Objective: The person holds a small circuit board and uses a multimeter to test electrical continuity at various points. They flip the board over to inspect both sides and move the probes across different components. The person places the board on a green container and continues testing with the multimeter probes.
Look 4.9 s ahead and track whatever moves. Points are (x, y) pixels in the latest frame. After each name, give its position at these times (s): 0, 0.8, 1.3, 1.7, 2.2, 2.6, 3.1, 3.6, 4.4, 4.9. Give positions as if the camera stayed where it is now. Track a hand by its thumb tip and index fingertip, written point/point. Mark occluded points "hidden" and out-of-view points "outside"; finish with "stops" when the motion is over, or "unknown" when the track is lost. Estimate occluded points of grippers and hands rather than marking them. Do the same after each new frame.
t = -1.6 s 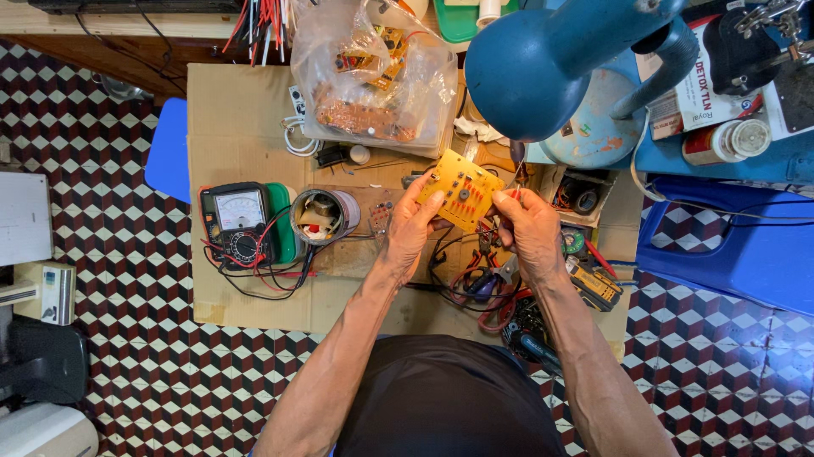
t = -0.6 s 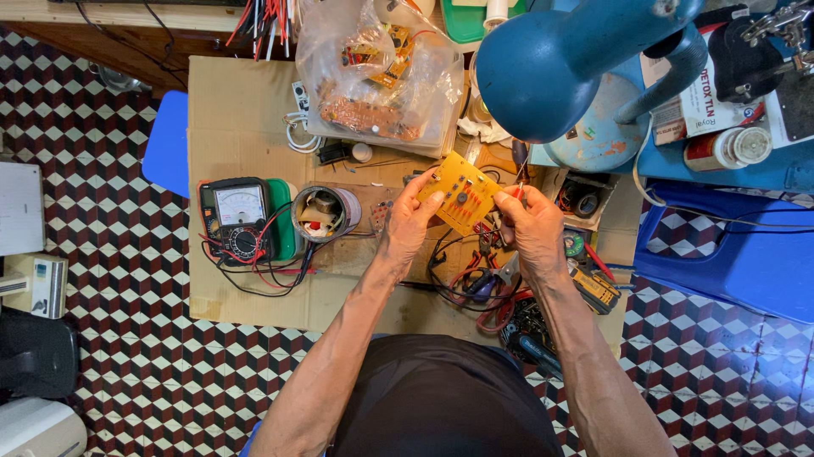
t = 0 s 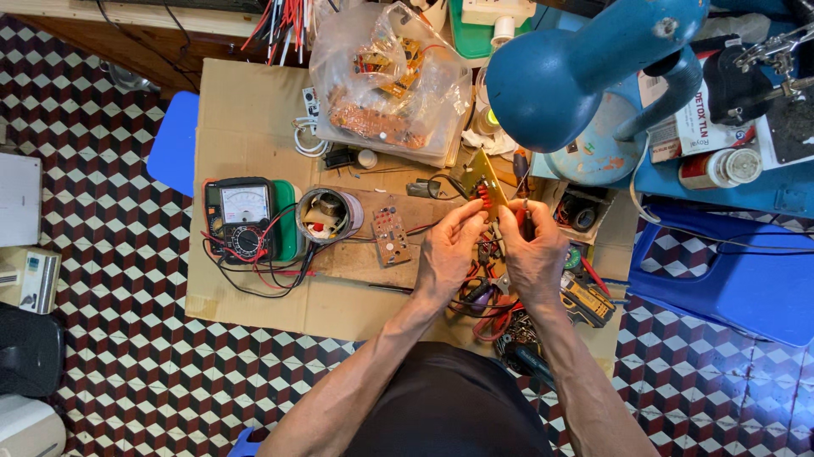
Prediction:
green and yellow circuit board: (485, 185) (482, 164) (472, 168) (469, 168) (457, 171) (459, 170) (463, 170) (463, 170) (451, 173) (451, 174)
red alligator clip lead: (521, 221) (507, 221) (491, 226) (481, 224) (476, 221) (478, 221) (478, 220) (479, 220) (476, 232) (477, 228)
black alligator clip lead: hidden hidden hidden hidden hidden hidden hidden hidden (531, 208) (522, 186)
left hand: (477, 219)/(478, 203) (456, 201)/(463, 193) (453, 208)/(458, 201) (455, 210)/(460, 206) (455, 209)/(459, 211) (456, 211)/(462, 210) (458, 212)/(465, 211) (460, 211)/(465, 210) (457, 214)/(458, 204) (455, 215)/(453, 206)
right hand: (503, 211)/(508, 211) (510, 233)/(512, 214) (487, 234)/(481, 239) (478, 232)/(470, 243) (480, 229)/(467, 245) (482, 229)/(471, 247) (482, 230)/(471, 246) (482, 228)/(467, 243) (527, 212)/(528, 200) (518, 190)/(515, 175)

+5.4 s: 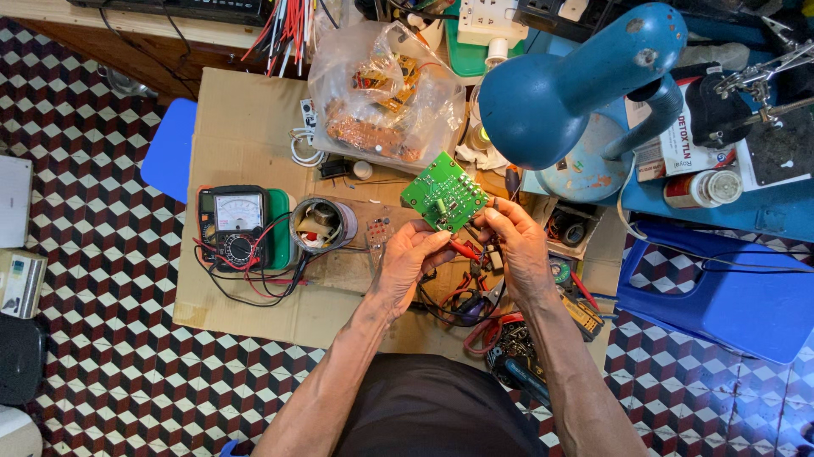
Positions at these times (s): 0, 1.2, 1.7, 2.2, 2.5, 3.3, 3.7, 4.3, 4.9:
green and yellow circuit board: (444, 194) (455, 201) (472, 204) (478, 196) stops
red alligator clip lead: (466, 251) (466, 254) (491, 241) (516, 228) (515, 227) (520, 229) stops
black alligator clip lead: (491, 203) (495, 226) (499, 230) (504, 236) (519, 255) (504, 247) (505, 248) (504, 248) (494, 248)
left hand: (442, 234)/(442, 224) (444, 236)/(444, 229) (464, 209)/(475, 218) (459, 208)/(475, 211) (458, 206)/(474, 211) (463, 201)/(480, 206) (463, 200)/(480, 203) (463, 200)/(479, 204) (460, 207)/(471, 207)
right hand: (492, 211)/(483, 202) (500, 213)/(494, 213) (472, 247)/(477, 236) (499, 254)/(506, 227) (509, 249)/(514, 238) (495, 248)/(502, 229) (496, 252)/(505, 233) (495, 254)/(506, 235) (489, 253)/(495, 243)

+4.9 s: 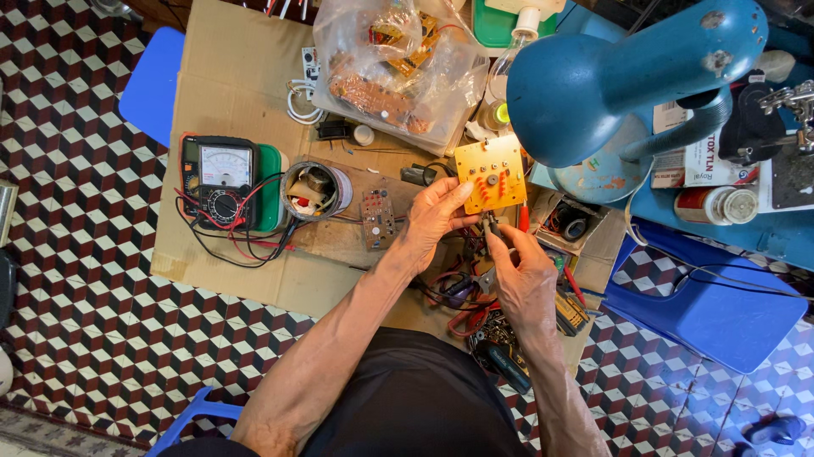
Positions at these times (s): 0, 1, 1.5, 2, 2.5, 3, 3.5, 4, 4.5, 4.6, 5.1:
green and yellow circuit board: (491, 174) (443, 200) (445, 193) (439, 202) (445, 207) (441, 218) (464, 215) (462, 203) (450, 202) (450, 203) (442, 205)
red alligator clip lead: (524, 218) (487, 216) (498, 212) (490, 223) (496, 221) (500, 242) (482, 255) (464, 264) (459, 259) stops
black alligator clip lead: (497, 232) (472, 234) (473, 243) (471, 247) (462, 250) (451, 260) (473, 249) (491, 241) (489, 233) (487, 234) (480, 235)
left hand: (465, 185)/(476, 185) (437, 202)/(443, 204) (436, 212)/(440, 209) (438, 210)/(435, 202) (435, 216)/(442, 212) (426, 239)/(430, 227) (442, 209)/(420, 175) (470, 231)/(476, 220) (462, 220)/(467, 216) (462, 221)/(465, 215) (456, 224)/(463, 219)
right hand: (491, 238)/(498, 227) (471, 244)/(483, 238) (470, 251)/(482, 245) (466, 254)/(477, 241) (460, 254)/(472, 245) (456, 265)/(464, 257) (493, 240)/(499, 226) (495, 231)/(493, 221) (497, 240)/(488, 230) (494, 241)/(484, 232) (486, 244)/(480, 238)

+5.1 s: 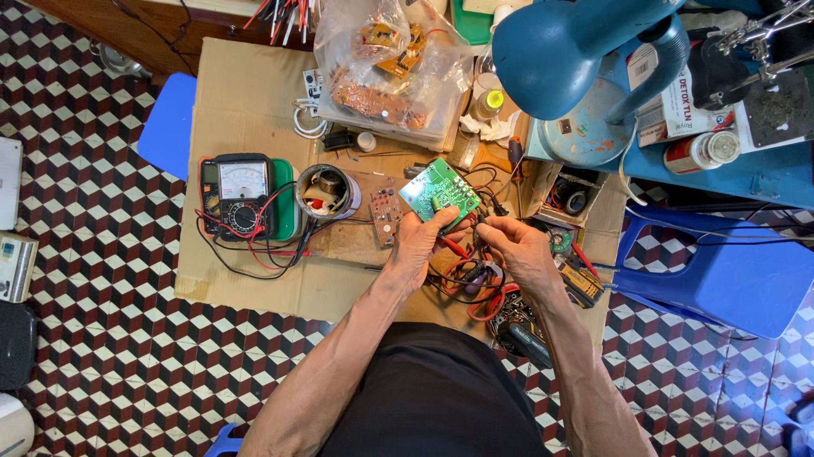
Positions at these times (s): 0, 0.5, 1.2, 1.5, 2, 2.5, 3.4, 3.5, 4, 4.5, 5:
left hand: (453, 209)/(460, 207) (447, 210)/(456, 208) (443, 210)/(450, 206) (433, 205)/(447, 203) (437, 204)/(445, 197) (442, 206)/(446, 201) (438, 205)/(442, 198) stops

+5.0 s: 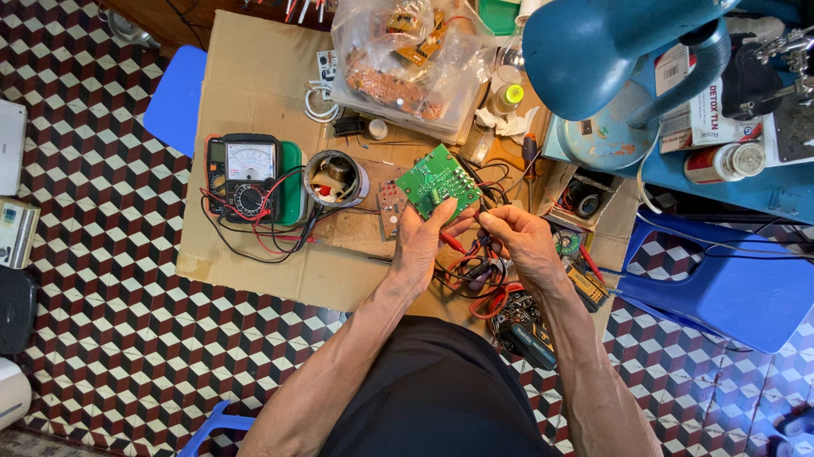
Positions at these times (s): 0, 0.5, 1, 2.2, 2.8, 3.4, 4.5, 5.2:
green and yellow circuit board: (438, 184) (441, 184) (440, 184) (445, 186) (445, 187) (416, 183) (268, 269) (181, 257)
red alligator clip lead: (452, 241) (455, 242) (454, 241) (456, 243) (456, 245) (435, 236) (304, 301) (211, 297)
black alligator clip lead: (483, 207) (484, 210) (483, 211) (484, 219) (483, 222) (459, 210) (315, 270) (227, 268)
red and black multimeter probe leads: (284, 237) (284, 237) (284, 237) (284, 237) (284, 237) (284, 237) (284, 237) (267, 243)
left hand: (451, 201)/(451, 190) (453, 200)/(449, 189) (454, 199)/(446, 186) (457, 204)/(452, 191) (457, 204)/(459, 196) (435, 204)/(431, 197) (291, 276)/(290, 272) (200, 271)/(203, 262)
right hand: (487, 217)/(482, 220) (490, 218)/(484, 220) (488, 218)/(483, 222) (487, 215)/(484, 221) (486, 216)/(483, 223) (524, 212)/(519, 205) (366, 234)/(369, 232) (299, 211)/(298, 203)

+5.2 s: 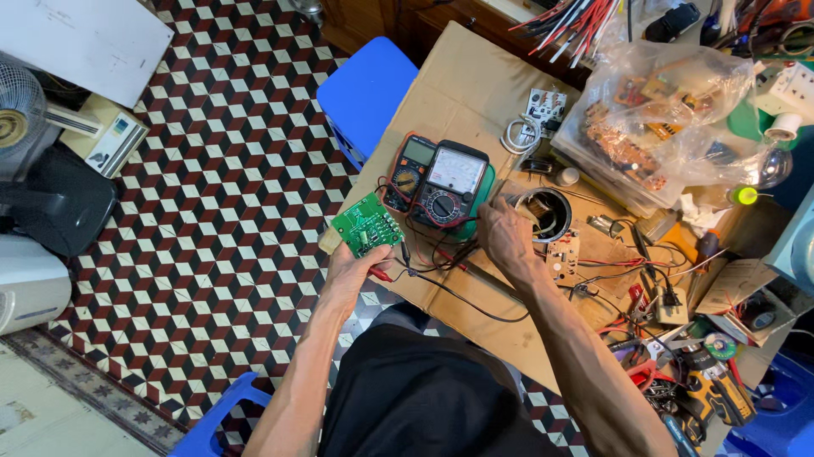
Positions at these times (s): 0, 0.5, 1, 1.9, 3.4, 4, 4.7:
green and yellow circuit board: (366, 226) (356, 224) (353, 222) (380, 232) (442, 257) (515, 261) (534, 241)
red alligator clip lead: (380, 274) (366, 271) (362, 269) (383, 283) (433, 310) (486, 302) (502, 284)
black alligator clip lead: (406, 253) (394, 254) (388, 251) (412, 269) (467, 304) (522, 315) (537, 298)
small brown circuit board: (562, 258) (562, 258) (562, 258) (562, 258) (583, 203) (590, 206) (590, 206)
red and black multimeter probe leads: (460, 244) (522, 245) (585, 284) (525, 289) (545, 303) (559, 310) (569, 323)
left hand: (384, 247)/(379, 238) (370, 244)/(370, 234) (368, 241)/(370, 234) (391, 254)/(392, 245) (452, 282)/(449, 275) (519, 282)/(513, 278) (534, 265)/(523, 266)
right hand: (480, 222)/(481, 215) (583, 255)/(562, 254) (617, 295)/(598, 257) (538, 260)/(535, 258) (578, 237)/(595, 216) (562, 277)/(571, 275) (664, 302)/(662, 302)

